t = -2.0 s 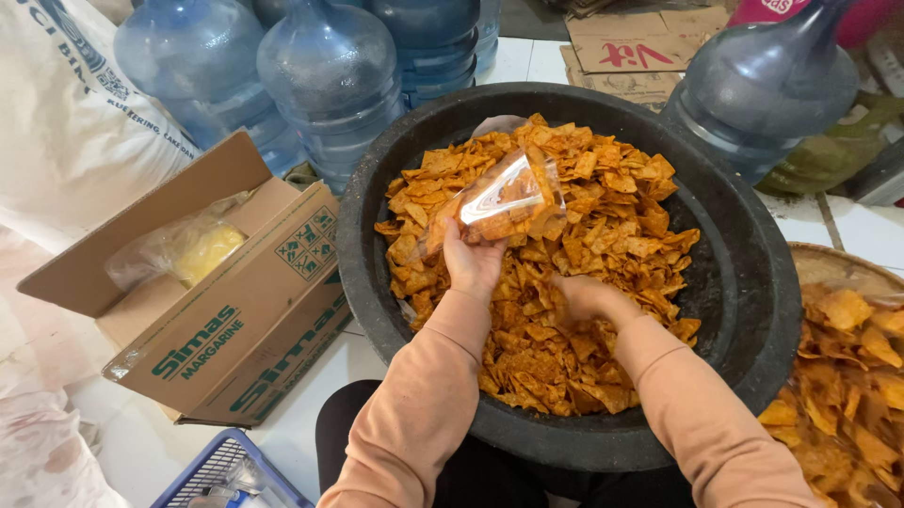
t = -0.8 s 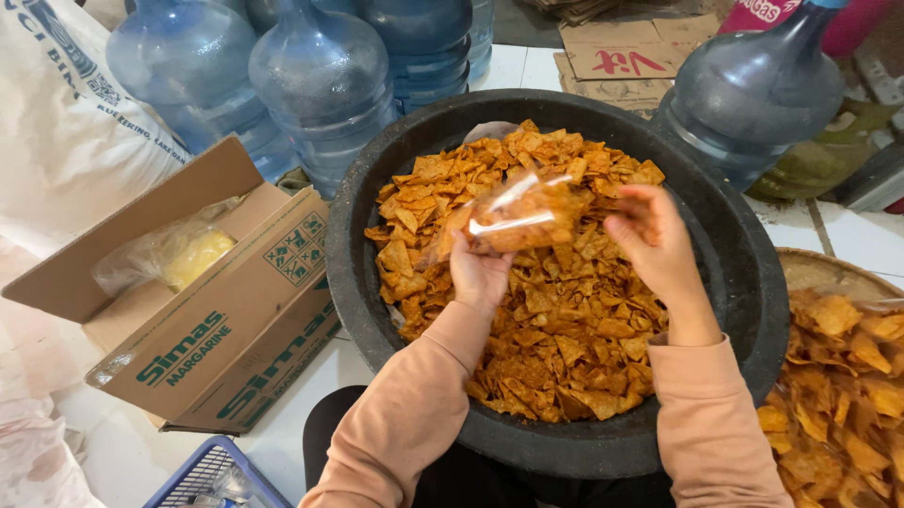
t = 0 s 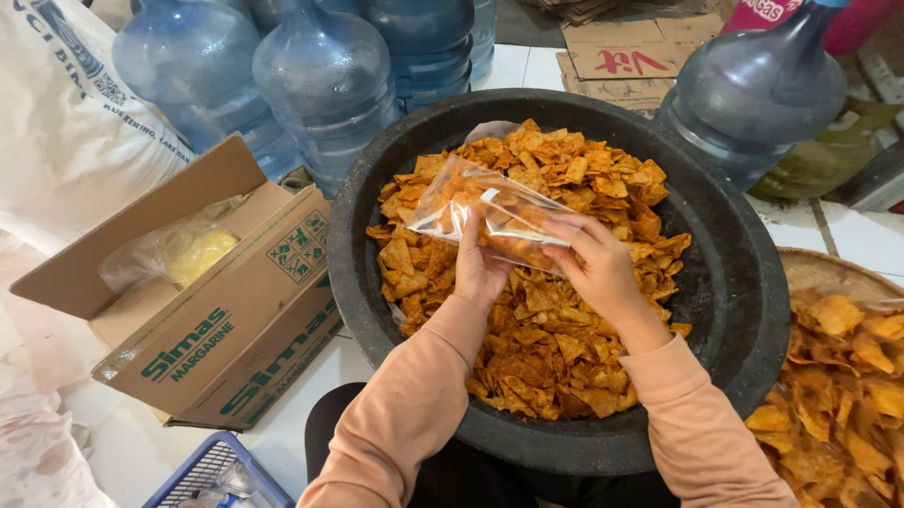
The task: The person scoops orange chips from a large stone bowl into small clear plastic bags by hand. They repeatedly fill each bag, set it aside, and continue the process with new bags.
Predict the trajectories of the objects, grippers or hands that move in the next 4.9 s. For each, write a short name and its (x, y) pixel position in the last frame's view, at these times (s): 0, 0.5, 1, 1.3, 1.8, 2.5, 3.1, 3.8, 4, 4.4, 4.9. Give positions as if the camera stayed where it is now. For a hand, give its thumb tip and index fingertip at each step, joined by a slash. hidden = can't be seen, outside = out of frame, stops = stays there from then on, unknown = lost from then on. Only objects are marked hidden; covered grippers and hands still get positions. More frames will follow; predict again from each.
clear plastic bag: (494, 213) (511, 220) (477, 209) (479, 215) (480, 214) (497, 218) (499, 226) (497, 231) (494, 221) (496, 222) (482, 215)
handful of orange chips: hidden hidden hidden hidden hidden (585, 217) (561, 224) hidden hidden hidden hidden
left hand: (469, 210)/(492, 207) (494, 215)/(515, 212) (440, 209)/(460, 203) (449, 212)/(465, 208) (455, 211)/(473, 207) (458, 214)/(483, 210) (465, 218)/(480, 217) (487, 222)/(483, 222) (462, 217)/(482, 212) (482, 217)/(494, 210) (453, 211)/(468, 202)
right hand: (546, 250)/(547, 227) (568, 237)/(567, 224) (548, 300)/(551, 241) (561, 327)/(533, 273) (556, 304)/(509, 291) (590, 223)/(607, 224) (572, 229)/(580, 224) (562, 239)/(551, 218) (571, 236)/(570, 216) (558, 239)/(550, 227) (584, 236)/(583, 219)

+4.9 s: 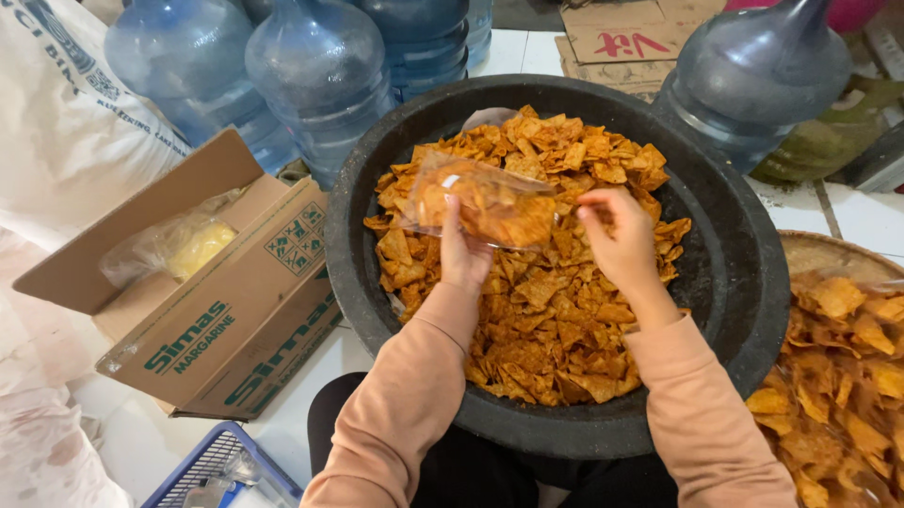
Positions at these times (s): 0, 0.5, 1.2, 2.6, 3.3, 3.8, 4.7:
clear plastic bag: (480, 202) (475, 195) (470, 206) (501, 213) outside (851, 259) hidden
left hand: (450, 199)/(466, 189) (438, 194)/(457, 183) (439, 199)/(452, 193) (491, 205)/(503, 195) (519, 219)/(536, 215) (520, 219)/(530, 216) (306, 362)/(293, 352)
right hand: (583, 222)/(582, 204) (553, 250)/(547, 243) (562, 234)/(563, 204) (532, 256)/(529, 215) (876, 226)/outside (833, 246)/(862, 233) (621, 213)/(625, 199)

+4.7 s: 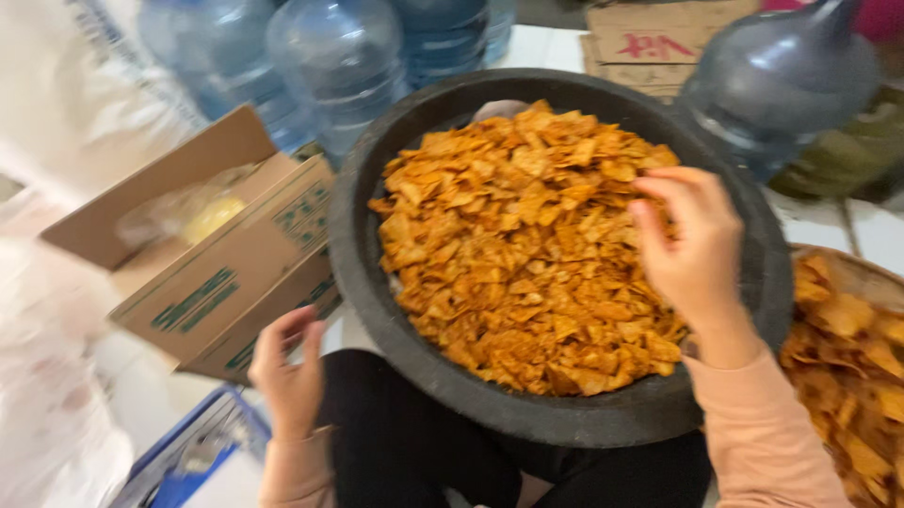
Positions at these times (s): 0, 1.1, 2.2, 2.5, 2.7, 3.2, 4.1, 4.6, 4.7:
clear plastic bag: hidden hidden (327, 167) (511, 133) (542, 170) (486, 173) (506, 155) (634, 193) (636, 185)
left hand: (315, 328)/(304, 317) (247, 437)/(252, 432) (309, 114)/(322, 144) (506, 131)/(503, 111) (507, 173)/(511, 162) (458, 147)/(468, 159) (541, 204)/(539, 145) (604, 319)/(651, 254) (613, 268)/(602, 194)
right hand: (638, 209)/(644, 196) (490, 275)/(483, 247) (518, 245)/(515, 219) (537, 237)/(538, 210) (545, 233)/(546, 214) (553, 230)/(557, 212) (566, 226)/(567, 191) (621, 189)/(661, 158) (613, 191)/(659, 155)

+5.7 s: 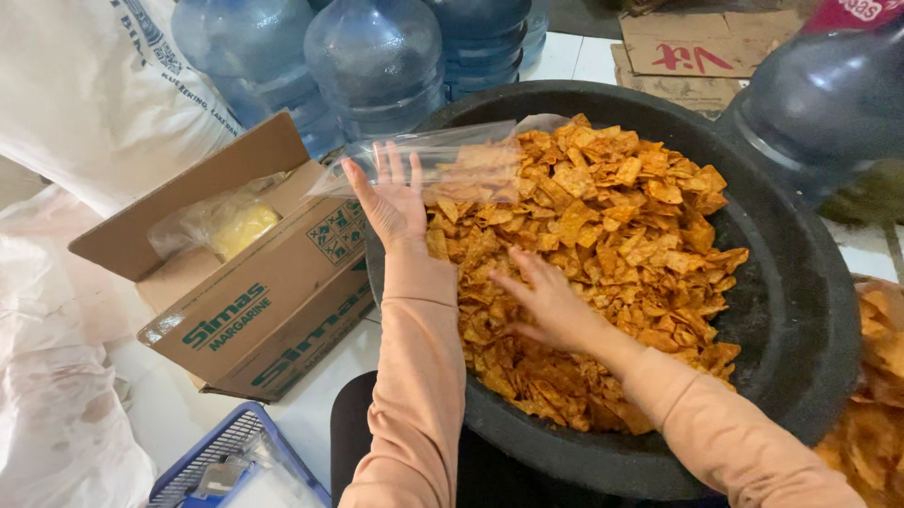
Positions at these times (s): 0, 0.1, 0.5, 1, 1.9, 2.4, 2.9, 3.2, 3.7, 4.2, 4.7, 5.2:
clear plastic bag: (424, 165) (420, 160) (424, 165) (446, 164) (471, 163) (475, 159) (501, 156) (540, 186) (557, 209) (582, 227) (539, 182) (519, 180)
handful of orange chips: hidden hidden hidden hidden hidden hidden (574, 207) (754, 175) (680, 197) (646, 239) (571, 175) (550, 172)
left hand: (351, 170)/(341, 153) (345, 172)/(344, 155) (343, 176)/(354, 156) (362, 171)/(377, 154) (384, 162)/(403, 153) (384, 161)/(405, 153) (409, 169)/(436, 175) (459, 179)/(475, 182) (487, 193)/(488, 210) (505, 203)/(534, 203) (447, 193)/(490, 170) (430, 191)/(466, 169)
right hand: (511, 326)/(490, 273) (487, 346)/(458, 294) (462, 308)/(430, 275) (500, 327)/(464, 287) (451, 268)/(438, 243) (455, 241)/(430, 222) (553, 224)/(581, 180) (745, 178)/(800, 160) (663, 200)/(709, 173) (750, 205)/(724, 185) (620, 243)/(653, 235) (506, 324)/(507, 272)

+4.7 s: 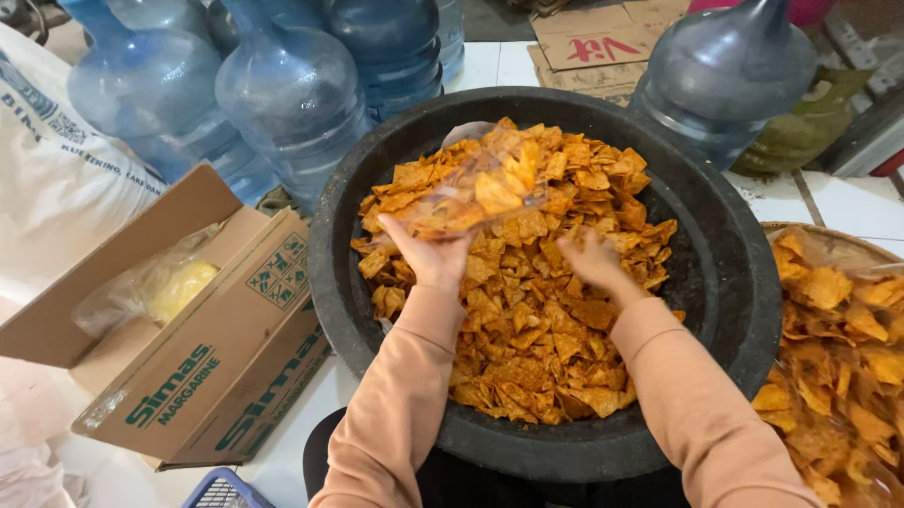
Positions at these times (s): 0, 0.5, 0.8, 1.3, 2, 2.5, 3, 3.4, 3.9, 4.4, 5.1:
clear plastic bag: (469, 195) (450, 195) (454, 196) (447, 188) (469, 209) (494, 222) (484, 218) (507, 229) (479, 210) (486, 208) (489, 210)
handful of orange chips: (497, 183) (477, 183) (481, 186) (467, 193) hidden hidden hidden hidden hidden hidden hidden
handful of orange chips: hidden hidden hidden hidden (601, 198) (596, 180) (575, 196) (588, 215) (556, 202) (570, 195) (552, 214)
left hand: (380, 220)/(422, 190) (363, 221)/(399, 192) (369, 220)/(403, 193) (356, 226)/(404, 189) (386, 222)/(422, 199) (415, 229)/(451, 211) (401, 233)/(439, 212) (427, 226)/(469, 212) (395, 230)/(433, 206) (395, 226)/(436, 201) (396, 218)/(442, 195)
right hand: (560, 238)/(589, 225) (466, 336)/(458, 285) (486, 327)/(475, 268) (510, 304)/(497, 257) (587, 207)/(610, 172) (583, 204)/(582, 159) (613, 216)/(604, 146) (665, 205)/(629, 135) (580, 205)/(576, 193) (593, 196)/(606, 179) (579, 212)/(580, 200)

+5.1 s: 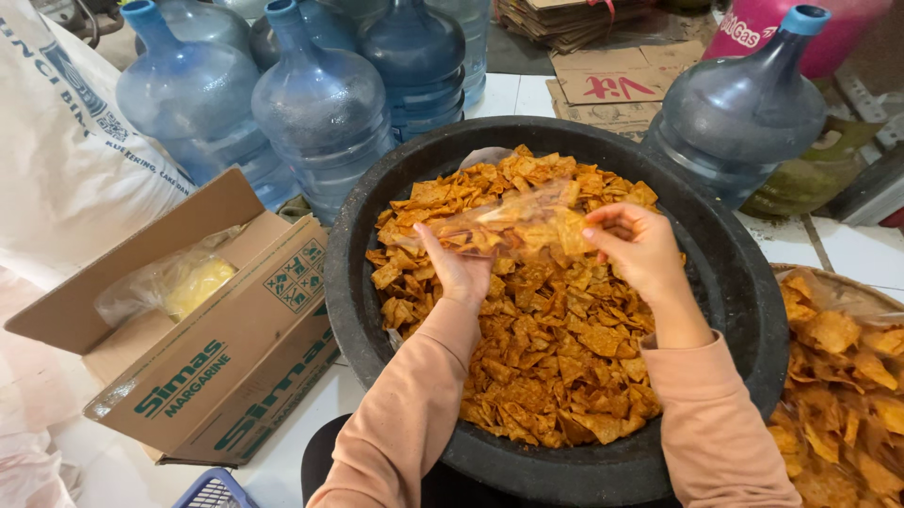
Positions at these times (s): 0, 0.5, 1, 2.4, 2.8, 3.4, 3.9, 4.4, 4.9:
clear plastic bag: (501, 224) (496, 231) (507, 236) (515, 241) (459, 206) (477, 215) (482, 216) (505, 219) (532, 228)
handful of orange chips: hidden hidden hidden hidden hidden hidden (537, 255) (643, 192) (602, 199)
left hand: (413, 227)/(457, 209) (419, 221)/(450, 199) (459, 219)/(479, 215) (459, 221)/(491, 226) (394, 231)/(418, 215) (412, 230)/(439, 220) (421, 234)/(448, 223) (438, 237)/(470, 222) (459, 245)/(495, 235)
right hand: (589, 229)/(589, 217) (553, 264)/(547, 247) (543, 259)/(526, 234) (535, 263)/(519, 244) (568, 239)/(589, 216) (518, 309)/(534, 247) (540, 296)/(545, 255) (626, 200)/(665, 175) (612, 204)/(638, 175)

